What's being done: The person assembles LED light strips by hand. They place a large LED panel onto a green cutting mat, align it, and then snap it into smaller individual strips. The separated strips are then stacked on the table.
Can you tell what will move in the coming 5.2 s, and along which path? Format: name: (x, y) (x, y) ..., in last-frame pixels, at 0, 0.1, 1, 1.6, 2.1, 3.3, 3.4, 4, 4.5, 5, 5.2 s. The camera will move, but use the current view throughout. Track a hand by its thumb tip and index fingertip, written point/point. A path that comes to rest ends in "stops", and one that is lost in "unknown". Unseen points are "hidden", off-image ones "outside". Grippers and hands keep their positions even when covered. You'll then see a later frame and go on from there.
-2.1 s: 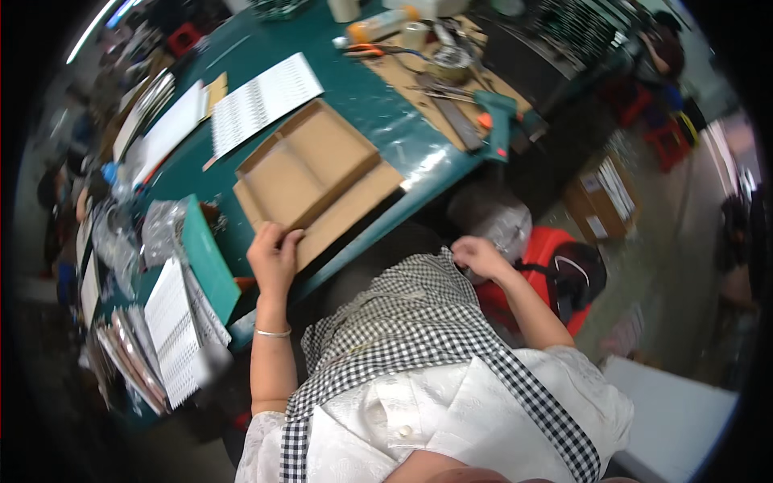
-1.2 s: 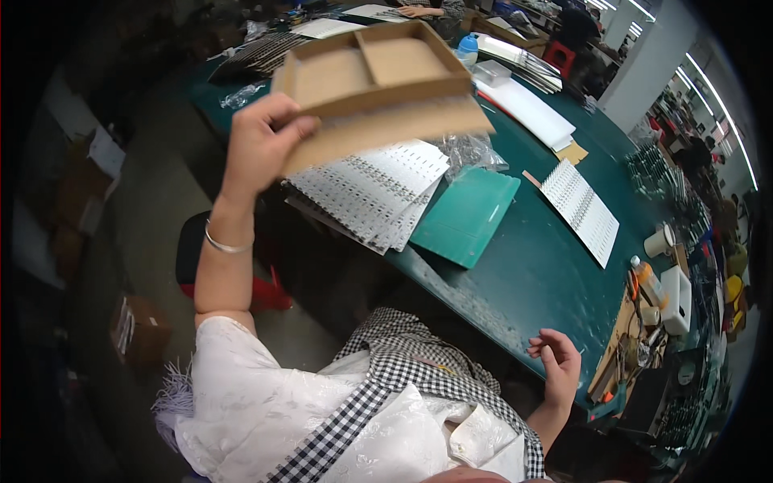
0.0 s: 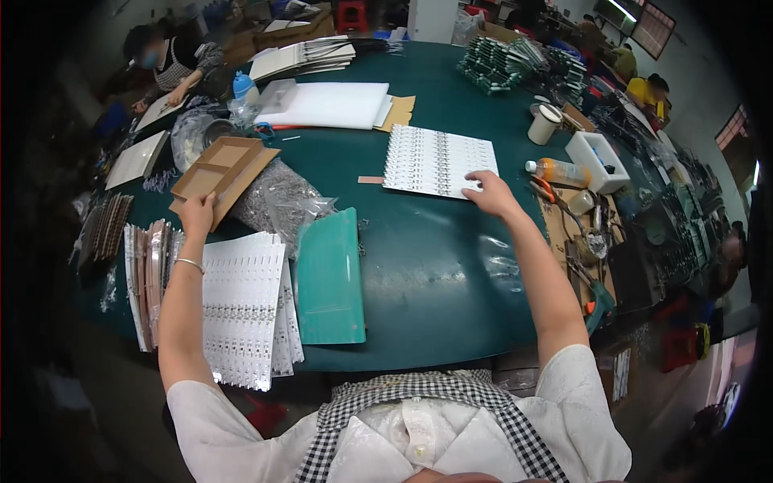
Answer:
brown cardboard tray: (225, 175) (225, 177) (234, 188) stops
large white LED panel: (441, 162) (439, 163) (434, 163) (431, 177) (502, 143) (610, 174) (603, 175) (553, 200) (496, 229) (497, 227) (487, 234)
green slotted cutting mat: (330, 279) (330, 279) (330, 279) (330, 279) (334, 280) (458, 302) (465, 310) (472, 305) (486, 305) stops
left hand: (211, 193)/(207, 196) (213, 200)/(208, 202) (375, 338)/(357, 299) (380, 322)/(375, 291) (353, 283)/(346, 283) (461, 262)/(445, 264) (469, 271)/(453, 272) (446, 287)/(452, 260) (424, 264)/(428, 239) (421, 249)/(425, 236) (414, 254)/(419, 240)
right hand: (465, 192)/(469, 179) (442, 189)/(446, 176) (443, 150)/(448, 131) (451, 155)/(457, 139) (549, 122)/(544, 110) (654, 177)/(655, 165) (650, 181)/(653, 169) (619, 193)/(620, 175) (554, 215)/(557, 200) (563, 275)/(581, 229) (532, 277)/(533, 264)

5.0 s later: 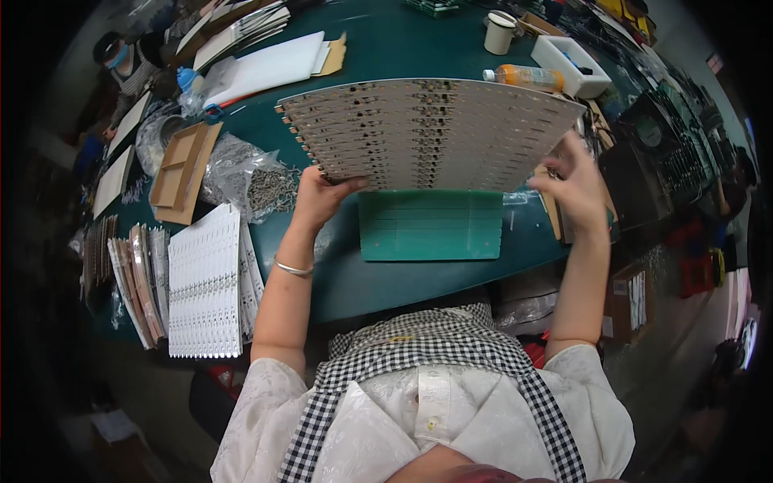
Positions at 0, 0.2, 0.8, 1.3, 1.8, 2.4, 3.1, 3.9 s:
large white LED panel: (429, 135) (430, 149) (421, 154) (437, 241) (436, 217) (217, 135) (220, 148) (346, 102)
green slotted cutting mat: (431, 225) (431, 225) (431, 225) (431, 225) (431, 225) (427, 226) (406, 232) (402, 233)
left hand: (362, 181)/(363, 166) (358, 188)/(360, 172) (363, 213)/(361, 198) (364, 227)/(363, 213) (339, 205)/(321, 168) (237, 210)/(234, 190) (249, 230)/(242, 209) (429, 241)/(395, 202)
right hand: (531, 181)/(544, 124) (504, 192)/(502, 177) (504, 187)/(502, 177) (503, 197)/(501, 170) (510, 184)/(506, 174) (434, 207)/(426, 178) (402, 297)/(388, 268) (440, 200)/(434, 184)

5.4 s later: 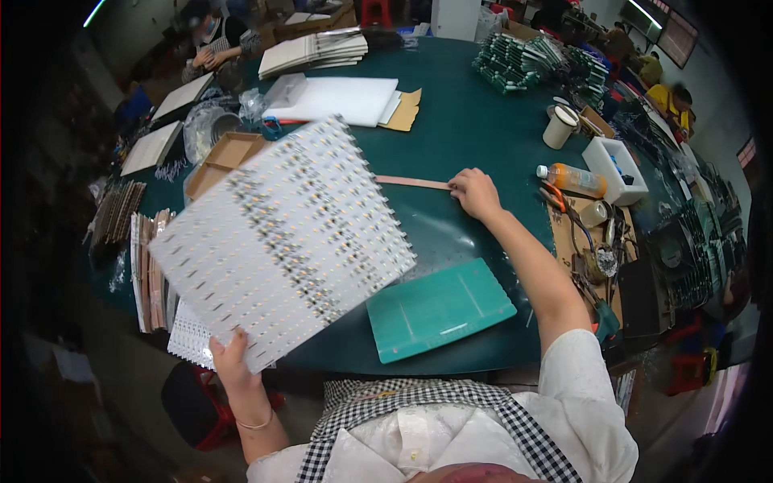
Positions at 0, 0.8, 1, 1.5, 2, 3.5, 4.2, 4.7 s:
large white LED panel: (285, 239) (332, 211) (363, 205) (434, 239) (428, 242) (442, 282) (437, 249) (459, 297)
green slotted cutting mat: (440, 309) (437, 311) (434, 312) (449, 322) stops
narrow LED strip: (405, 181) (446, 208) stops
left hand: (242, 328)/(225, 303) (267, 298)/(259, 273) (291, 283)/(282, 257) (365, 294)/(362, 274) (376, 308)/(372, 285) (372, 331)/(369, 319) (381, 328)/(372, 304) (389, 328)/(384, 312)
right hand: (457, 189)/(455, 182) (479, 326)/(469, 298) (486, 316)/(470, 292) (528, 306)/(527, 264) (504, 289)/(503, 269) (509, 299)/(512, 286) (500, 296)/(506, 271) (500, 299)/(505, 283)

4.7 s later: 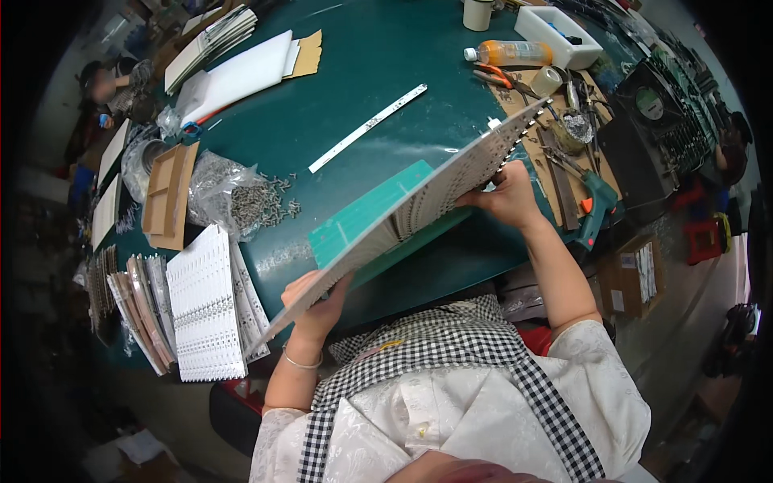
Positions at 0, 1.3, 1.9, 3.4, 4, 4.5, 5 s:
large white LED panel: (411, 214) (359, 171) (373, 182) (358, 177) stops
left hand: (349, 273)/(333, 259) (346, 264)/(327, 239) (346, 271)/(324, 247) (344, 259)/(331, 224) (342, 253)/(331, 225) (347, 249)/(338, 224) (335, 241)/(325, 220)
right hand: (461, 200)/(460, 181) (456, 190)/(450, 170) (466, 198)/(463, 180) (452, 185)/(439, 169) (450, 184)/(438, 167) (455, 183)/(441, 163) (456, 183)/(442, 162)

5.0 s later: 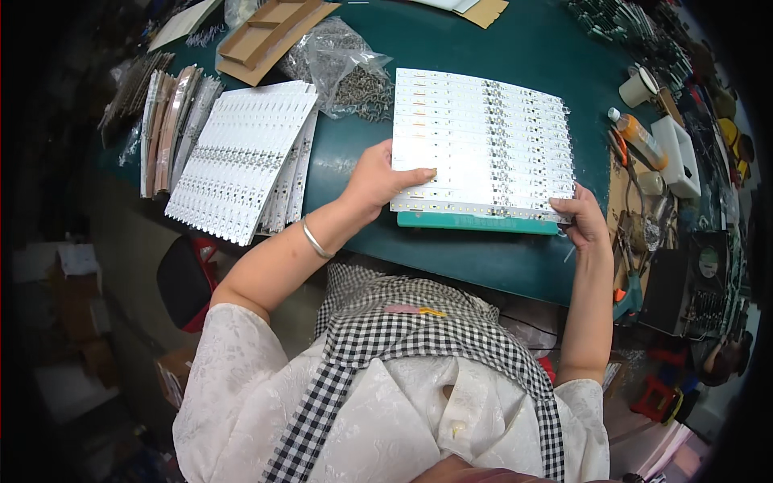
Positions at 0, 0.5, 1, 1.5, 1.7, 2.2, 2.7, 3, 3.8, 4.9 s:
large white LED panel: (484, 142) (487, 137) (491, 79) (460, 64) (479, 139) (489, 140) (493, 145) (487, 142) (491, 138) (442, 69)
narrow LED strip: (481, 209) (478, 212) (487, 182) hidden hidden hidden hidden hidden hidden hidden
narrow LED strip: hidden hidden hidden hidden hidden hidden hidden hidden (475, 210) (535, 146)
left hand: (434, 174)/(429, 150) (431, 173)/(426, 144) (404, 129)/(382, 97) (378, 140)/(351, 101) (404, 187)/(384, 153) (410, 176)/(412, 157) (406, 185)/(409, 177) (408, 175)/(411, 161) (406, 167)/(403, 142) (363, 147)/(349, 118)
right hand: (552, 203)/(547, 179) (559, 207)/(555, 182) (568, 201)/(570, 195) (563, 142)/(561, 141) (568, 191)/(561, 177) (560, 203)/(562, 185) (561, 215)/(564, 196) (555, 208)/(554, 184) (551, 222)/(562, 188) (560, 152)/(562, 149)

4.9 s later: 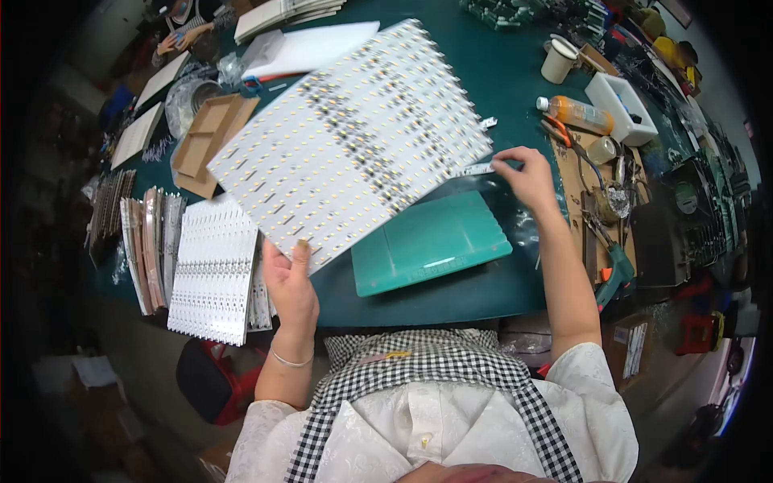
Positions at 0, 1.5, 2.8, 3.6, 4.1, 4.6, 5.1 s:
large white LED panel: (350, 142) (424, 199) (424, 197) (426, 196) (425, 190) (420, 180) (284, 103)
narrow LED strip: (471, 170) hidden hidden hidden hidden hidden (420, 181)
narrow LED strip: hidden hidden hidden (431, 258) (433, 252) (422, 256) (454, 183)
left hand: (305, 241)/(288, 217) (362, 270)/(358, 256) (369, 245)/(363, 219) (366, 243)/(360, 217) (369, 232)/(366, 207) (354, 231)/(350, 204) (252, 201)/(252, 174)
right hand: (497, 166)/(499, 161) (516, 227)/(513, 213) (495, 219)/(490, 201) (503, 234)/(499, 214) (510, 238)/(510, 216) (529, 231)/(530, 210) (527, 188)/(530, 179)

